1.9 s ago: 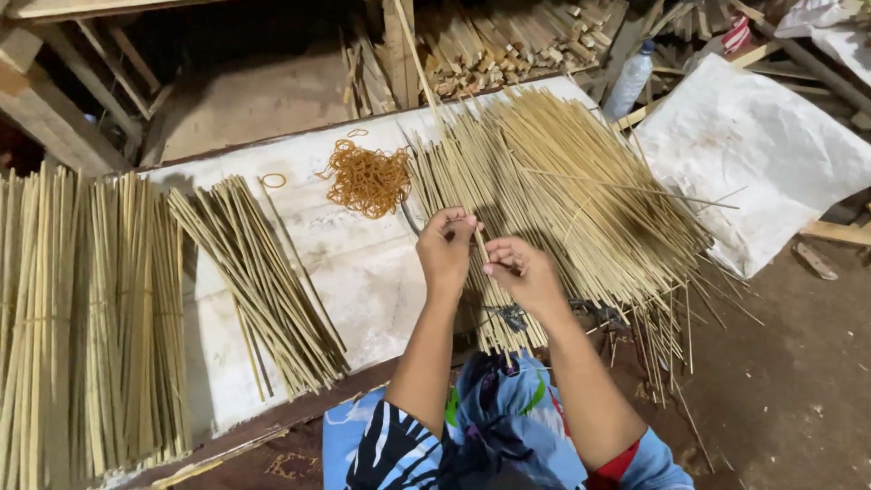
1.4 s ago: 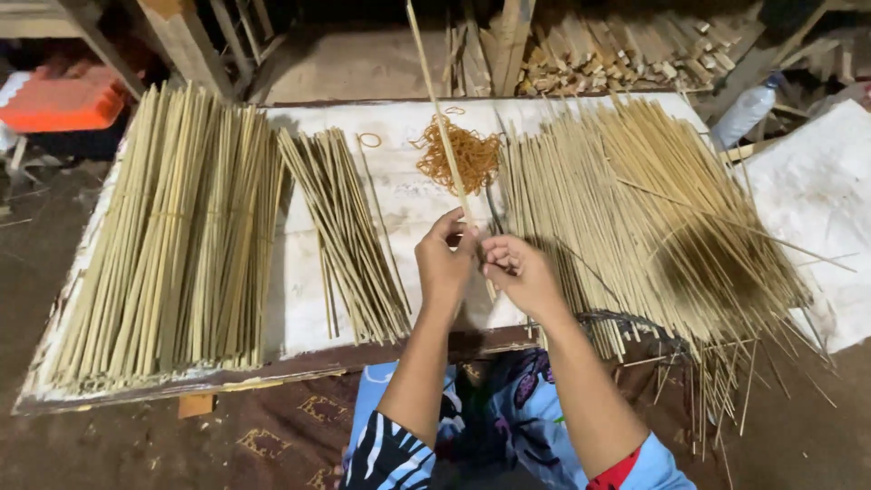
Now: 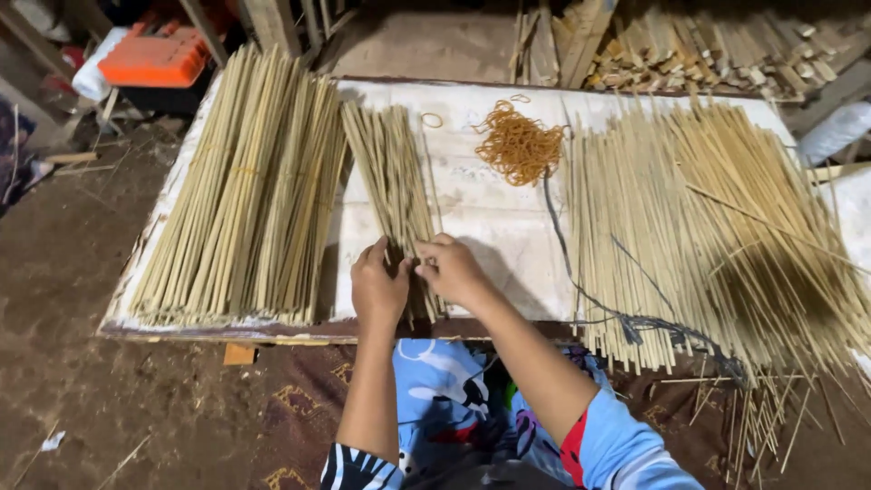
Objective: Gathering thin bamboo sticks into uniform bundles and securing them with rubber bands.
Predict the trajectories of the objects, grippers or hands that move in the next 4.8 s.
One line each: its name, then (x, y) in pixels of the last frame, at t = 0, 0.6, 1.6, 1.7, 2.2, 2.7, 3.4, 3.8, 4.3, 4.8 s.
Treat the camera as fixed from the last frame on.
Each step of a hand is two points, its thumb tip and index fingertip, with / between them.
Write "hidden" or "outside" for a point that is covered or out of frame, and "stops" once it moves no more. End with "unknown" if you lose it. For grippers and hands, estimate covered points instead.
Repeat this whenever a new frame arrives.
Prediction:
few thin bamboo sticks: hidden hidden hidden (714, 247) (711, 221) (674, 181) hidden hidden hidden hidden
left hand: (405, 262)/(383, 241) (520, 258)/(509, 232) (667, 291)/(662, 287) (669, 291)/(663, 287) (687, 272)/(683, 266) (653, 255)/(650, 230) (397, 256)/(389, 238) (394, 258)/(387, 238) (394, 261)/(379, 241) (570, 272)/(572, 254)
right hand: (422, 269)/(416, 247) (608, 262)/(611, 239) (747, 281)/(753, 268) (698, 294)/(700, 285) (690, 303)/(695, 290) (642, 281)/(651, 259) (416, 274)/(400, 251) (414, 279)/(397, 252) (623, 242)/(627, 220) (715, 302)/(720, 299)

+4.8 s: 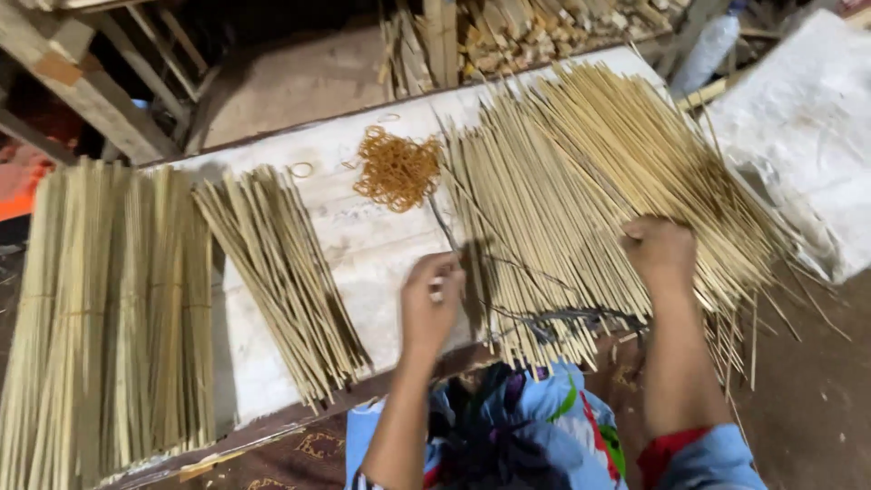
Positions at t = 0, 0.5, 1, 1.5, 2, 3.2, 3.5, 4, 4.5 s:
bundle of thin bamboo sticks: (282, 283) (282, 283) (282, 283) (282, 283) (282, 283) (267, 271) (287, 280) stops
few thin bamboo sticks: hidden hidden (636, 102) (602, 138) (586, 134) hidden hidden hidden hidden
left hand: (458, 278)/(453, 260) (597, 269)/(600, 253) (607, 224)/(600, 200) (598, 251)/(590, 224) (590, 247)/(585, 218) (303, 328)/(290, 309) (302, 321)/(294, 308) (587, 262)/(588, 246) (591, 262)/(588, 245)
right hand: (626, 243)/(630, 238) (625, 238)/(622, 223) (615, 186)/(622, 170) (606, 248)/(608, 232) (597, 252)/(597, 235) (322, 340)/(298, 319) (432, 271)/(428, 250) (594, 257)/(598, 248) (627, 219)/(631, 211)

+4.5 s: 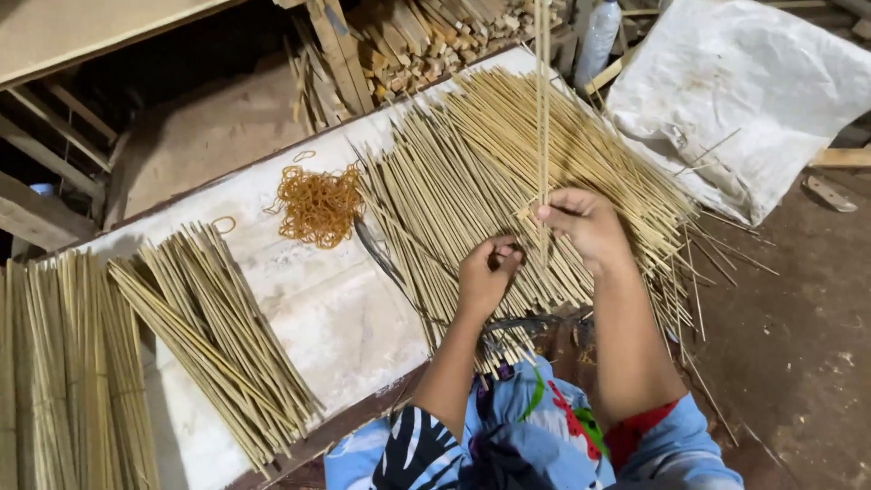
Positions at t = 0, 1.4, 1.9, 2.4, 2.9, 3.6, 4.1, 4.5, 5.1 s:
bundle of thin bamboo sticks: (216, 340) (216, 340) (216, 340) (216, 340) (216, 340) (216, 340) (216, 340) (216, 340) (221, 321)
few thin bamboo sticks: (543, 129) (195, 325) hidden hidden hidden hidden hidden hidden hidden
few thin bamboo sticks: hidden hidden hidden hidden hidden (555, 133) (442, 128) (213, 264) hidden
left hand: (517, 261)/(512, 245) (279, 402)/(235, 377) (302, 372)/(271, 352) (518, 270)/(514, 252) (515, 262)/(508, 242) (531, 254)/(531, 230) (465, 238)/(456, 203) (314, 332)/(284, 306) (266, 388)/(237, 359)
right hand: (538, 214)/(542, 206) (281, 375)/(248, 350) (365, 303)/(361, 290) (532, 245)/(536, 235) (529, 254)/(528, 240) (534, 237)/(536, 223) (462, 217)/(464, 196) (306, 321)/(295, 303) (280, 361)/(260, 358)

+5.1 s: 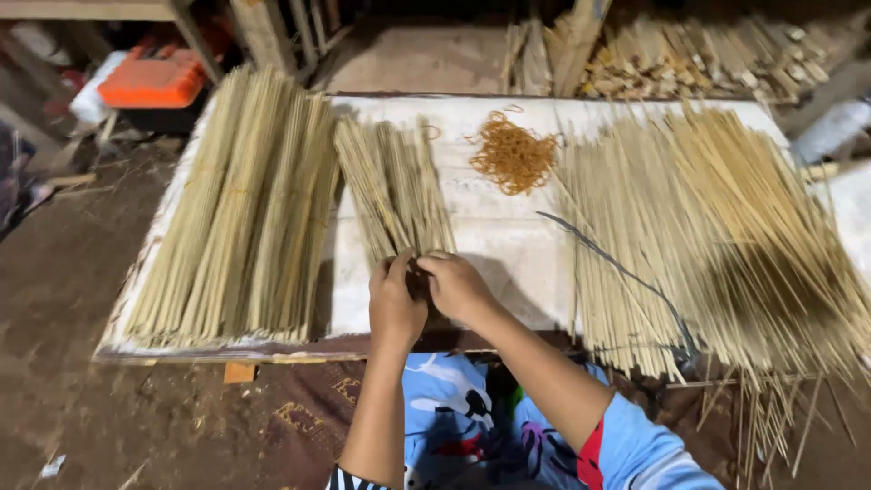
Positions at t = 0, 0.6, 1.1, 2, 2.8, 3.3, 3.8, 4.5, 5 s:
few thin bamboo sticks: hidden hidden hidden (706, 191) (363, 214) hidden hidden hidden hidden
left hand: (421, 291)/(408, 255) (642, 297)/(642, 274) (705, 287)/(693, 273) (692, 278)/(685, 258) (408, 291)/(389, 271) (463, 279)/(452, 259) (678, 301)/(680, 284) (685, 284)/(681, 268) (681, 285)/(680, 267)
right hand: (432, 276)/(415, 265) (686, 287)/(691, 281) (722, 303)/(719, 293) (688, 304)/(689, 294) (421, 308)/(399, 278) (528, 271)/(524, 244) (673, 307)/(686, 300) (681, 299)/(683, 297) (678, 307)/(682, 301)

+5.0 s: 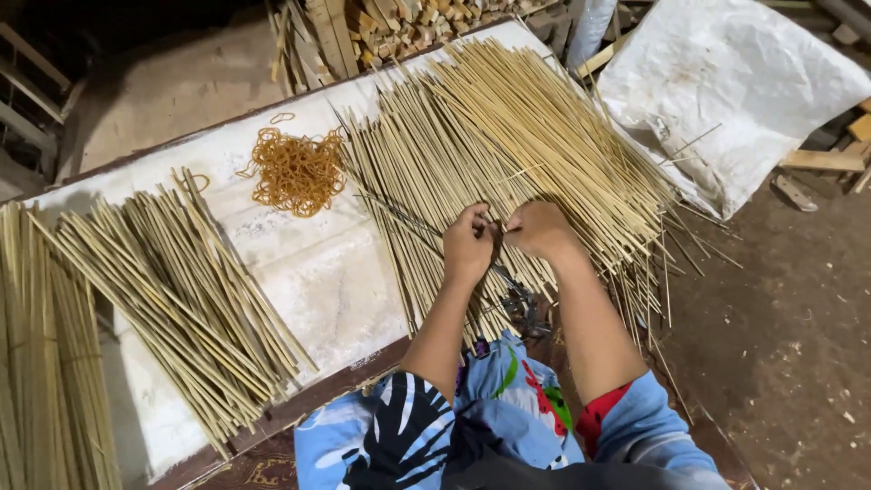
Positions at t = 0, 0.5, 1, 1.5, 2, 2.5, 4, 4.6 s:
bundle of thin bamboo sticks: (177, 310) (177, 310) (177, 310) (177, 310) (177, 310) (183, 290) (59, 214) (108, 197)
few thin bamboo sticks: hidden (550, 117) (584, 89) (526, 80) (296, 172) hidden hidden hidden
left hand: (490, 227)/(485, 209) (491, 219)/(481, 204) (520, 175)/(526, 150) (503, 196)/(506, 182) (338, 248)/(333, 236) (184, 295)/(165, 312) (140, 226)/(81, 216) (164, 231)/(113, 212)
right hand: (509, 240)/(513, 232) (536, 195)/(543, 178) (536, 184)/(537, 168) (509, 203)/(507, 199) (357, 252)/(350, 240) (219, 294)/(248, 267) (135, 304)/(148, 230) (175, 311)/(165, 257)

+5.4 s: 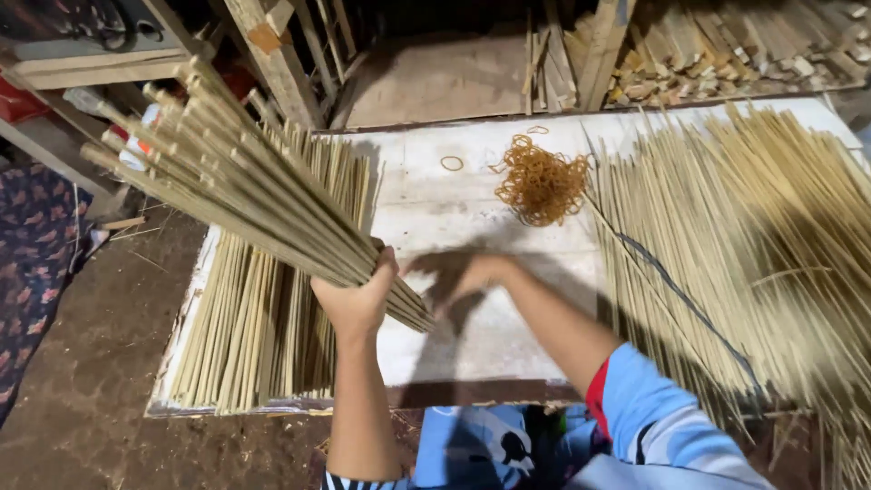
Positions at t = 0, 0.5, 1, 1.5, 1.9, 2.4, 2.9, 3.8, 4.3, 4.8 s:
bundle of thin bamboo sticks: (286, 218) (285, 242) (218, 289) (264, 367) (268, 377) (276, 433) (272, 398) (326, 359) (319, 385) (293, 390)
orange rubber band: (452, 163) (458, 173) (450, 275) (542, 301) (523, 331) (505, 342) (534, 309) (464, 326) (455, 346) (477, 339)
left hand: (397, 256)/(366, 244) (394, 269)/(372, 263) (325, 261)/(300, 271) (265, 336)/(260, 337) (258, 359)/(249, 358) (267, 418)/(251, 404) (235, 372)/(227, 365) (241, 358)/(242, 349) (216, 401)/(227, 395) (223, 402)/(213, 385)
right hand: (426, 310)/(410, 263) (464, 183)/(465, 173) (451, 277)/(445, 266) (522, 320)/(531, 289) (506, 385)/(496, 309) (494, 395)/(484, 301) (524, 382)/(528, 231) (557, 270)/(534, 263) (543, 320)/(535, 204) (580, 382)/(677, 212)

